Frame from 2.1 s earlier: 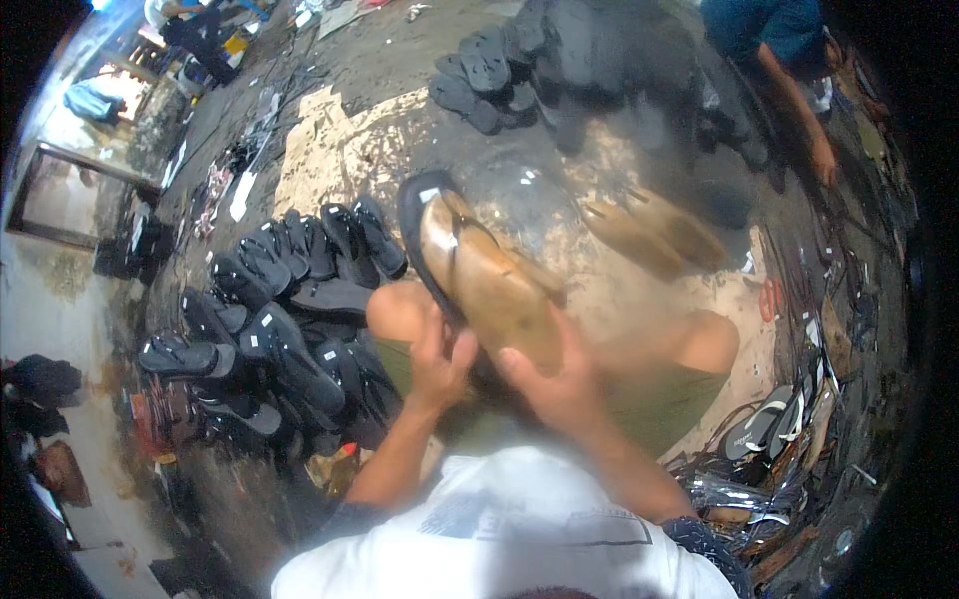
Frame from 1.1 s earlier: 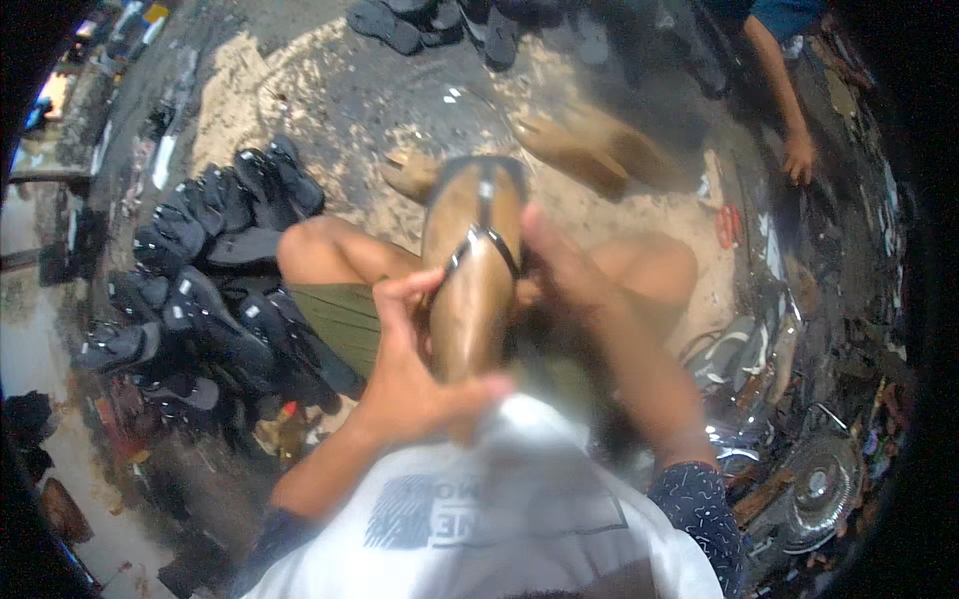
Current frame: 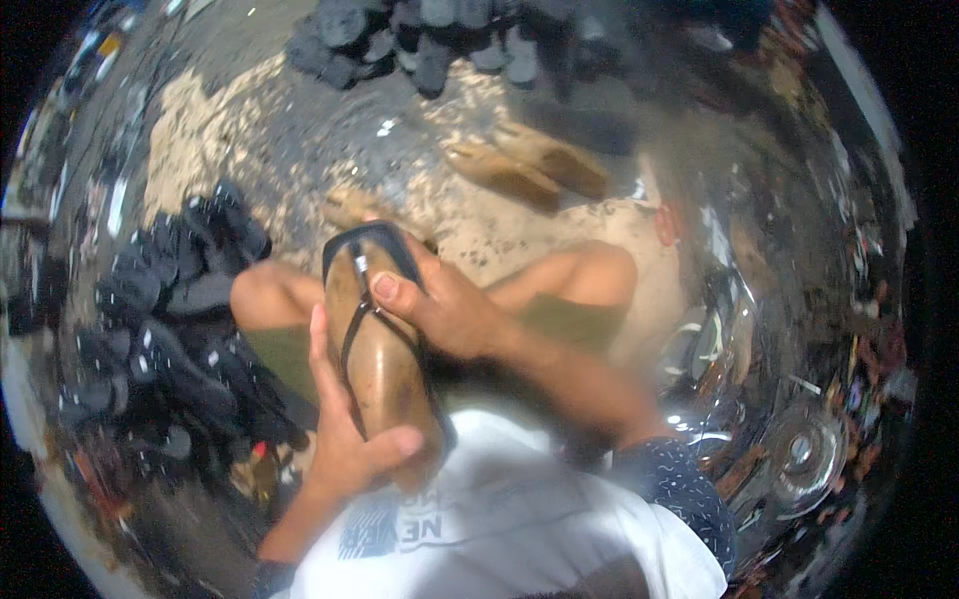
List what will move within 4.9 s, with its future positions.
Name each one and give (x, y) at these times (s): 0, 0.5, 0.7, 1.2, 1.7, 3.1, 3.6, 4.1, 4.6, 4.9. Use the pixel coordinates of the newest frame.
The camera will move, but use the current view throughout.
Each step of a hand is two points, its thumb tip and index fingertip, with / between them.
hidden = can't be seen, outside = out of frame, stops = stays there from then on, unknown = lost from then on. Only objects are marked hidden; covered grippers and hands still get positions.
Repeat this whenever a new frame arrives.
black flip-flop: (393, 337) (384, 209) (370, 212) (276, 226) hidden hidden hidden hidden hidden (96, 327)
black flip-flop: hidden hidden hidden hidden hidden (415, 343) (408, 346) (382, 339) (315, 253) (280, 218)
wooden shoe last: (381, 359) (353, 275) (329, 224) (356, 214) (442, 182) (445, 174) (445, 174) (445, 174) (430, 167) (395, 184)
left hand: (418, 435)/(317, 309) (322, 260)/(333, 206) (396, 284)/(367, 227) (289, 239)/(299, 201) (82, 306)/(58, 310) (397, 301)/(396, 281) (387, 306)/(382, 297) (363, 274)/(342, 227) (323, 295)/(304, 262) (275, 246)/(271, 242)
right hand: (381, 281)/(372, 228) (435, 307)/(423, 240) (432, 297)/(422, 245) (413, 301)/(458, 208) (440, 192)/(444, 180) (415, 274)/(417, 247) (398, 299)/(410, 253) (392, 302)/(392, 258) (438, 161)/(462, 145) (426, 211)/(427, 191)

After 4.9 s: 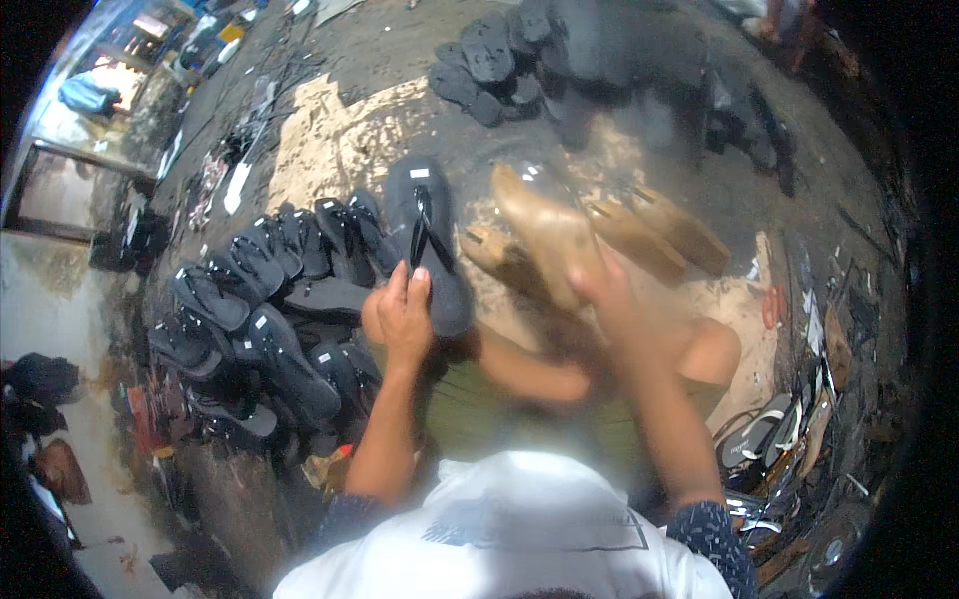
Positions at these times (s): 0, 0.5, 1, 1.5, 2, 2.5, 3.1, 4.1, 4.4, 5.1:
black flip-flop: (427, 244) (414, 227) (430, 238) (440, 223) (445, 239) (447, 274) (465, 316) (530, 220) (529, 224) (505, 196)
wooden shoe last: (548, 237) (494, 292) (510, 284) (505, 291) (499, 295) (520, 324) (503, 346) (518, 280) (519, 310) (483, 290)
left hand: (420, 271)/(412, 264) (432, 295)/(416, 265) (438, 307)/(427, 267) (449, 248)/(350, 174) (416, 202)/(383, 140) (358, 193)/(413, 152) (372, 244)/(438, 186) (475, 308)/(454, 213) (472, 275)/(502, 211) (534, 293)/(522, 239)
right hand: (574, 269)/(572, 246) (515, 367)/(544, 309) (544, 365)/(575, 304) (528, 379)/(561, 320) (539, 388)/(571, 329) (562, 401)/(591, 345) (524, 424)/(570, 369) (600, 308)/(556, 287) (597, 341)/(559, 280) (563, 318)/(570, 257)

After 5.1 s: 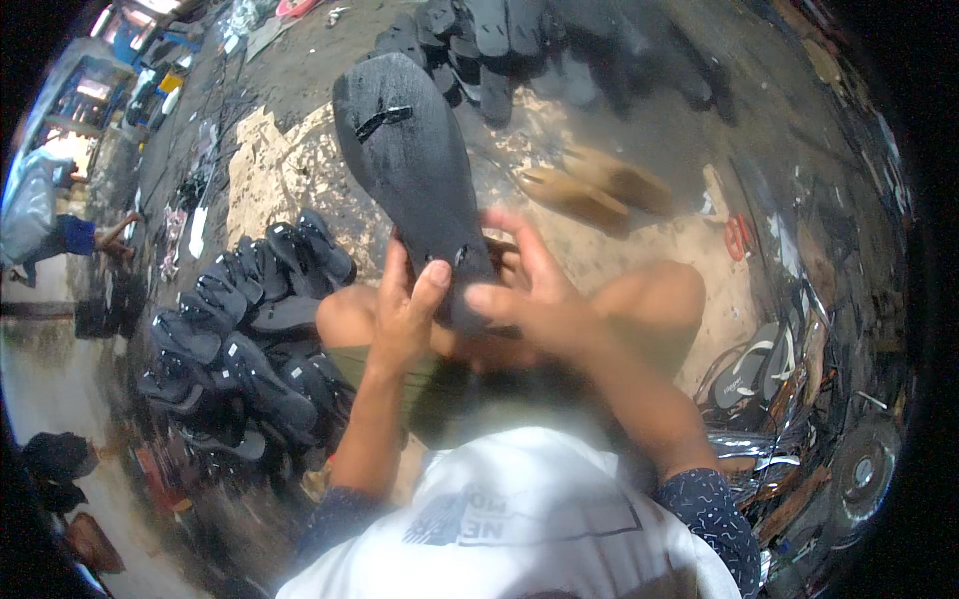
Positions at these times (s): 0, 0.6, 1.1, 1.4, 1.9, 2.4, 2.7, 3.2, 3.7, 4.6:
black flip-flop: (417, 183) (356, 243) (175, 383) hidden hidden hidden (186, 336) stops
black flip-flop: hidden hidden hidden hidden (556, 23) (454, 121) (438, 240) (458, 318) (463, 318) (376, 225)
wooden shoe last: (382, 269) (349, 258) (420, 273) (493, 185) stops
wooden shoe last: (574, 201) (574, 201) (574, 201) (574, 201) (574, 201) (574, 201) (574, 201) (574, 201) (574, 201) (509, 205)
left hand: (446, 265)/(435, 218) (292, 270)/(360, 185) (141, 431)/(149, 410) (188, 442)/(176, 441) (216, 320)/(221, 301) (359, 146)/(371, 132) (388, 206)/(396, 198) (432, 295)/(437, 283) (441, 290)/(407, 245) (377, 247)/(372, 232)
right hand: (477, 282)/(483, 225) (403, 336)/(426, 247) (502, 239)/(507, 208) (514, 201)/(524, 189) (548, 56)/(552, 70) (488, 180)/(489, 165) (487, 316)/(489, 277) (448, 289)/(452, 258) (473, 295)/(477, 262) (537, 244)/(536, 221)

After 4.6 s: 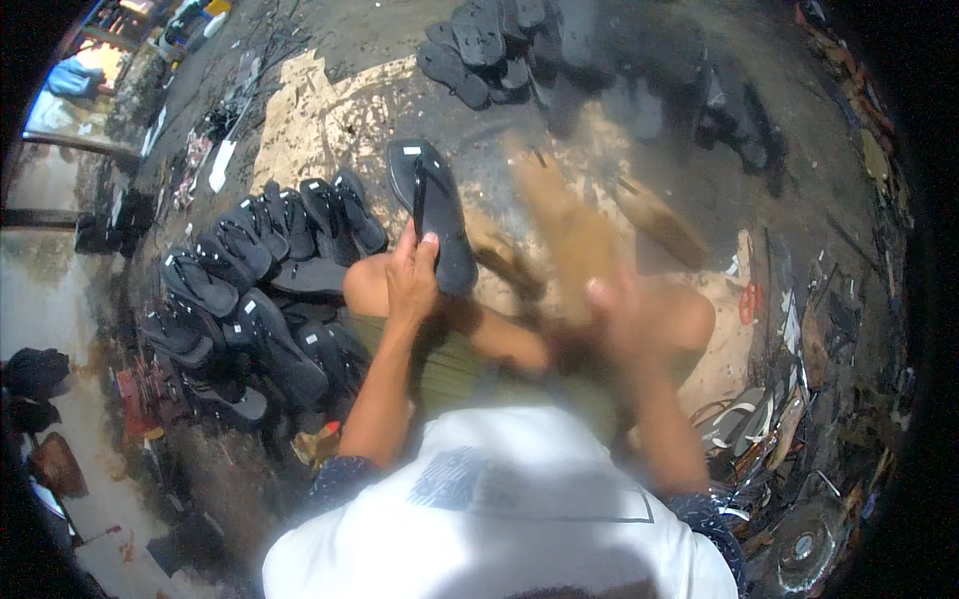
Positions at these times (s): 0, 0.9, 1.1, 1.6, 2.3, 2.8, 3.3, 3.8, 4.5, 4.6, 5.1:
black flip-flop: (432, 214) (414, 235) (405, 232) (439, 258) (480, 330) (482, 318) (460, 335) (435, 310) (421, 223) (454, 200) (468, 186)
wooden shoe last: (569, 232) (469, 258) (462, 249) (462, 279) (441, 369) (512, 358) (502, 375) (469, 328) (395, 262) (427, 238) (454, 213)
left hand: (430, 238)/(425, 219) (338, 176)/(378, 129) (358, 188)/(371, 142) (493, 306)/(417, 244) (376, 413)/(404, 316) (475, 359)/(460, 307) (435, 388)/(467, 399) (509, 393)/(393, 279) (342, 279)/(407, 174) (401, 241)/(422, 191) (476, 263)/(452, 216)
right hand: (590, 282)/(589, 253) (490, 342)/(524, 287) (480, 331)/(515, 277) (459, 251)/(453, 221) (520, 371)/(530, 411) (548, 246)/(497, 263) (519, 265)/(476, 270) (444, 254)/(474, 278) (486, 290)/(411, 288) (500, 293)/(464, 247) (489, 263)/(505, 214)

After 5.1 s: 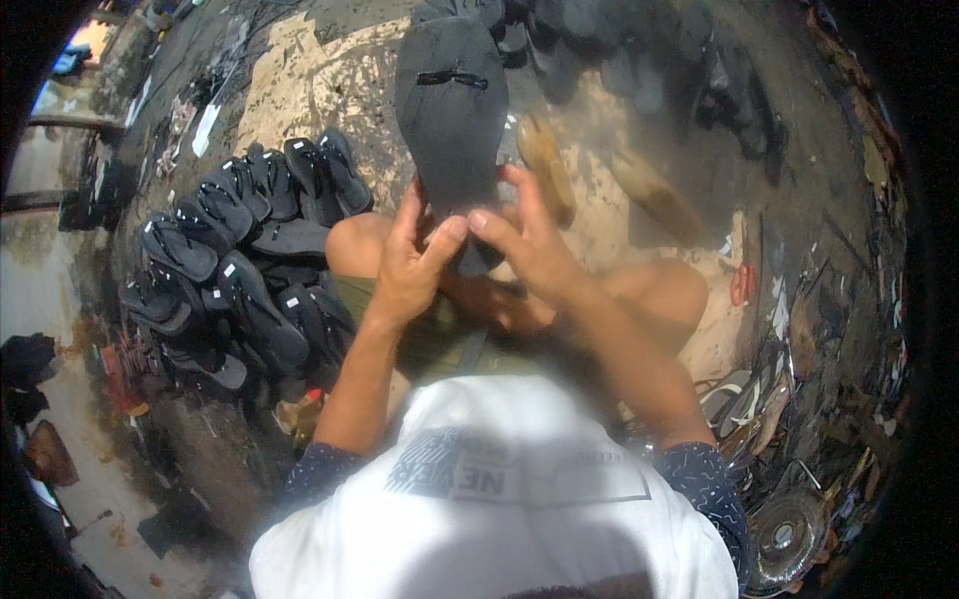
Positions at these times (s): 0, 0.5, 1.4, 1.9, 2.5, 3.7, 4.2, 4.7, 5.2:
black flip-flop: (454, 138) (393, 127) hidden hidden (289, 180) stops
black flip-flop: hidden hidden (682, 20) (455, 211) (483, 305) (421, 154) (360, 154) (393, 157) (466, 181)
wooden shoe last: (438, 168) (461, 150) (593, 190) (593, 190) (593, 190) (477, 220) (436, 213) (453, 182) (485, 212)
left hand: (460, 219)/(436, 171) (374, 109)/(393, 123) (321, 181)/(321, 168) (420, 164)/(428, 160) (469, 274)/(445, 232) (427, 202)/(410, 170) (261, 105)/(299, 52) (308, 84)/(360, 36) (524, 245)/(442, 166)
right hand: (474, 219)/(492, 171) (459, 184)/(472, 171) (682, 30)/(673, 35) (488, 302)/(483, 272) (497, 289)/(491, 267) (506, 269)/(523, 228) (491, 302)/(508, 236) (498, 275)/(528, 207) (489, 172)/(483, 150)

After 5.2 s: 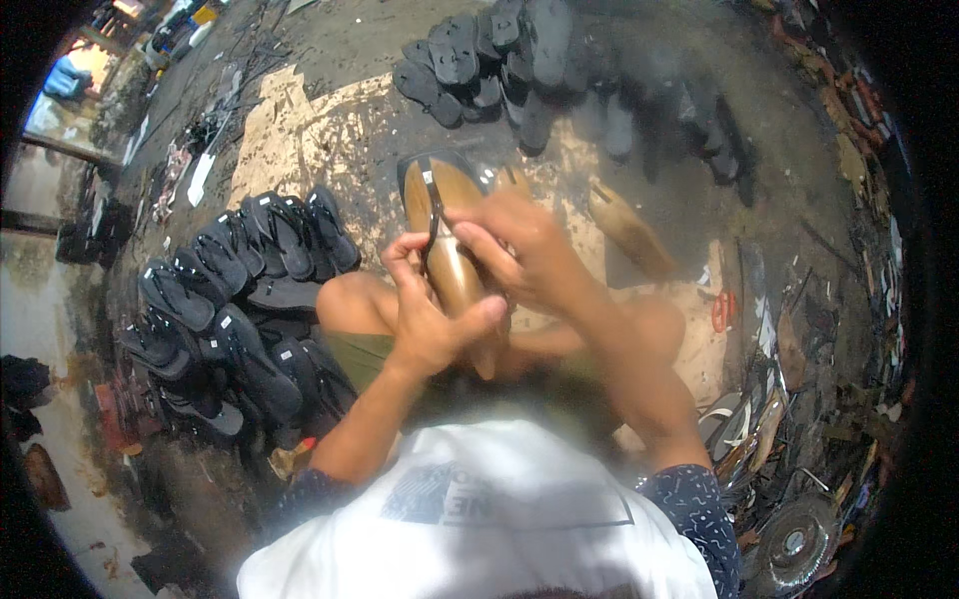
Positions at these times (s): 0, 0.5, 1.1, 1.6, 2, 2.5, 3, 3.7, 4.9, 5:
black flip-flop: (442, 240) (483, 316) (473, 337) (432, 361) (387, 343) (419, 213) (426, 204) hidden (274, 233) (274, 233)
black flip-flop: hidden hidden hidden hidden hidden hidden hidden hidden (461, 269) (463, 302)
wooden shoe last: (458, 270) (450, 351) (500, 380) (475, 386) (425, 358) hidden hidden (576, 209) (586, 217) (586, 217)
left hand: (498, 296)/(420, 225) (422, 400)/(394, 309) (467, 397)/(463, 326) (421, 405)/(463, 413) (476, 419)/(380, 297) (366, 264)/(382, 210) (433, 287)/(390, 224) (222, 228)/(201, 214) (428, 222)/(436, 212) (434, 261)/(443, 251)
right hand: (462, 230)/(457, 208) (511, 366)/(512, 406) (551, 259)/(489, 274) (503, 252)/(448, 276) (424, 238)/(413, 245) (472, 307)/(461, 242) (448, 286)/(470, 233) (581, 229)/(596, 220) (516, 339)/(530, 316) (519, 297)/(527, 279)

